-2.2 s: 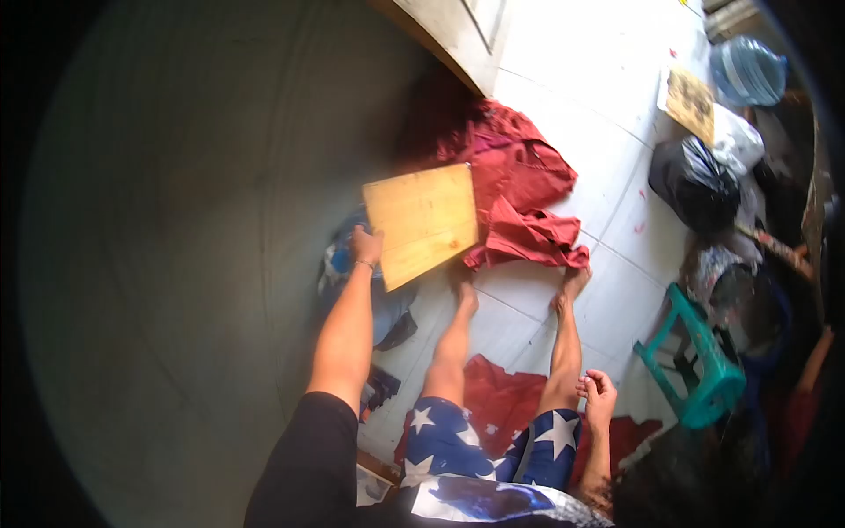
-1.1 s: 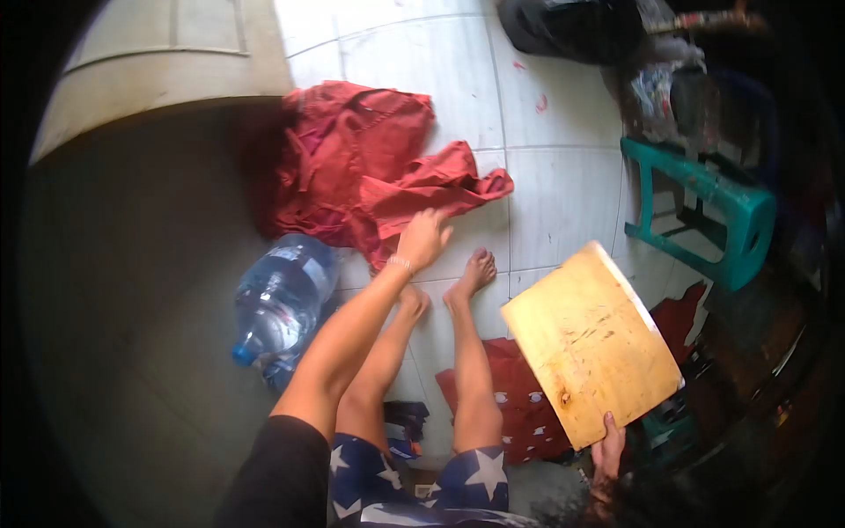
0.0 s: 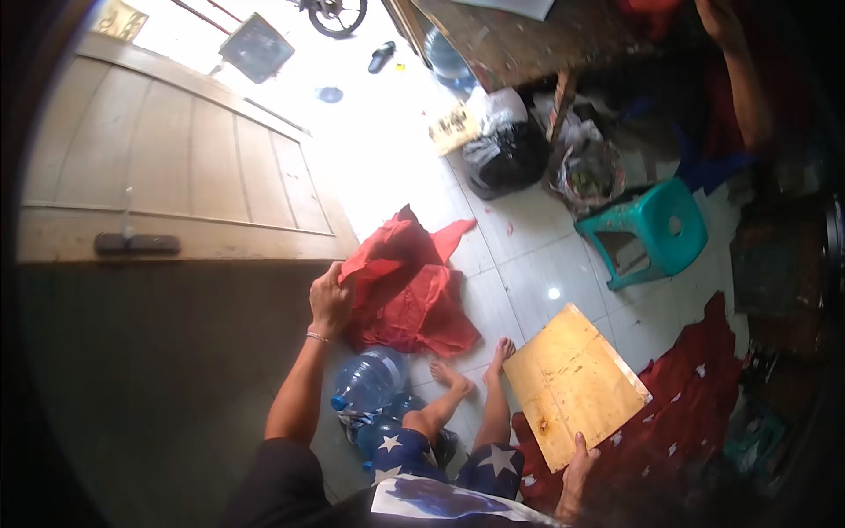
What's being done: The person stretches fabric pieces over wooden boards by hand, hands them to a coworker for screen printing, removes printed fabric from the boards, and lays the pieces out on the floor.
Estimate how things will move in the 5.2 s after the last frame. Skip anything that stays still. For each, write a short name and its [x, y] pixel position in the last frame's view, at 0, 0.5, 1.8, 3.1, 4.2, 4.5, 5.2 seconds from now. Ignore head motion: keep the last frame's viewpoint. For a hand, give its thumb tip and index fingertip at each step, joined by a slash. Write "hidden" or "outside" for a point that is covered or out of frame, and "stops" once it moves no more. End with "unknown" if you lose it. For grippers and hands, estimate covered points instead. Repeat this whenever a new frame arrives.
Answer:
yellow wooden board: [576, 385] [467, 390] [229, 381] [151, 475] [196, 512] [215, 512] outside
plain red fabric piece: [396, 271] [217, 288] [98, 334] [169, 385] [234, 444] [259, 442] [347, 521]
left hand: [346, 268]/[344, 264] [104, 277]/[125, 285] unknown
right hand: [581, 435]/[587, 439] [576, 435]/[577, 413] [323, 442]/[294, 437] [314, 471]/[307, 442] outside outside outside

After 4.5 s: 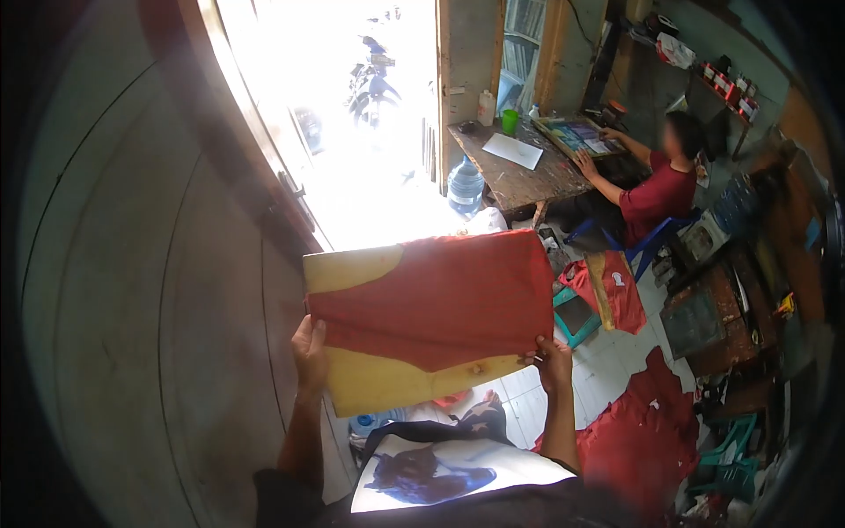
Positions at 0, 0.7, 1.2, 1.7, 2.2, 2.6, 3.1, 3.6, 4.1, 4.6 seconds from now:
yellow wooden board: [422, 323] [451, 373] [449, 376] [452, 375] [445, 374] [439, 370] [445, 366] [471, 319] [562, 194] [608, 190]
plain red fabric piece: [442, 301] [471, 374] [464, 371] [465, 366] [460, 364] [454, 362] [453, 362] [483, 311] [588, 196] [622, 181]
left hand: [320, 319]/[331, 313] [356, 349]/[368, 340] [366, 362]/[374, 361] [368, 366]/[375, 358] [348, 335]/[364, 335] [344, 331]/[363, 333] [348, 329]/[350, 334] [388, 344]/[406, 358] [484, 253]/[508, 245] [510, 191]/[512, 191]
right hand: [546, 336]/[540, 336] [537, 338]/[542, 330] [554, 341]/[548, 330] [554, 344]/[551, 331] [546, 334]/[542, 322] [542, 328]/[536, 317] [545, 328]/[538, 314] [580, 280]/[576, 269] [661, 193]/[658, 191] [673, 214]/[670, 217]

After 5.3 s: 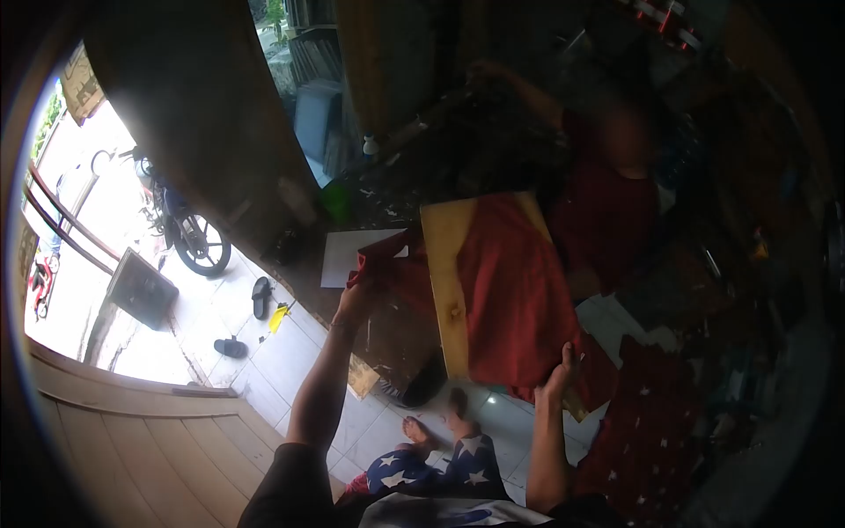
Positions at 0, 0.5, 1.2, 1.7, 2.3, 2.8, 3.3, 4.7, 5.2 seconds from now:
yellow wooden board: [495, 290] [488, 191] [482, 174] [475, 164] [460, 139] hidden hidden hidden hidden
plain red fabric piece: [508, 293] [494, 227] [476, 213] [469, 189] [464, 175] stops
red fabric piece with white logo: [594, 370] [594, 370] [594, 370] [594, 370] [594, 370] [594, 370] [594, 370] [579, 370] [625, 399]
brownish wooden board: [574, 399] [574, 399] [574, 399] [574, 399] hidden hidden hidden [540, 382] [586, 406]
left hand: [381, 284]/[383, 271] [411, 181]/[412, 173] [422, 154]/[430, 150] [436, 143]/[428, 137] [437, 241]/[434, 236] [434, 361]/[434, 353] outside [528, 348]/[523, 343] [612, 376]/[611, 370]
right hand: [572, 342]/[570, 338] [536, 245]/[539, 249] [510, 223]/[511, 222] [485, 218]/[483, 219] [491, 295]/[489, 294] [469, 316]/[469, 315] [521, 437]/[522, 436] [615, 439]/[617, 438] [670, 377]/[672, 373]

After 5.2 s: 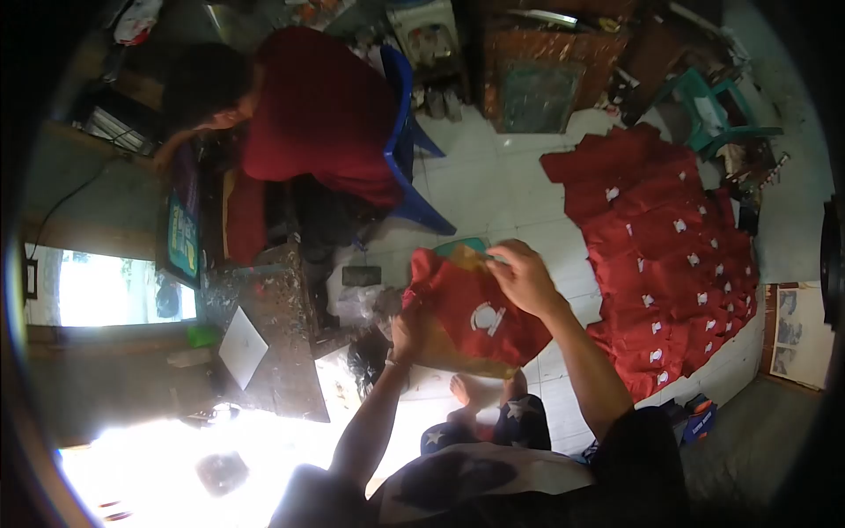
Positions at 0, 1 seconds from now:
red fabric piece with white logo: [475, 314] [610, 410]
brownish wooden board: [462, 330] [695, 461]
left hand: [427, 306]/[424, 298] [576, 415]/[575, 404]
right hand: [492, 262]/[494, 253] [621, 395]/[618, 385]

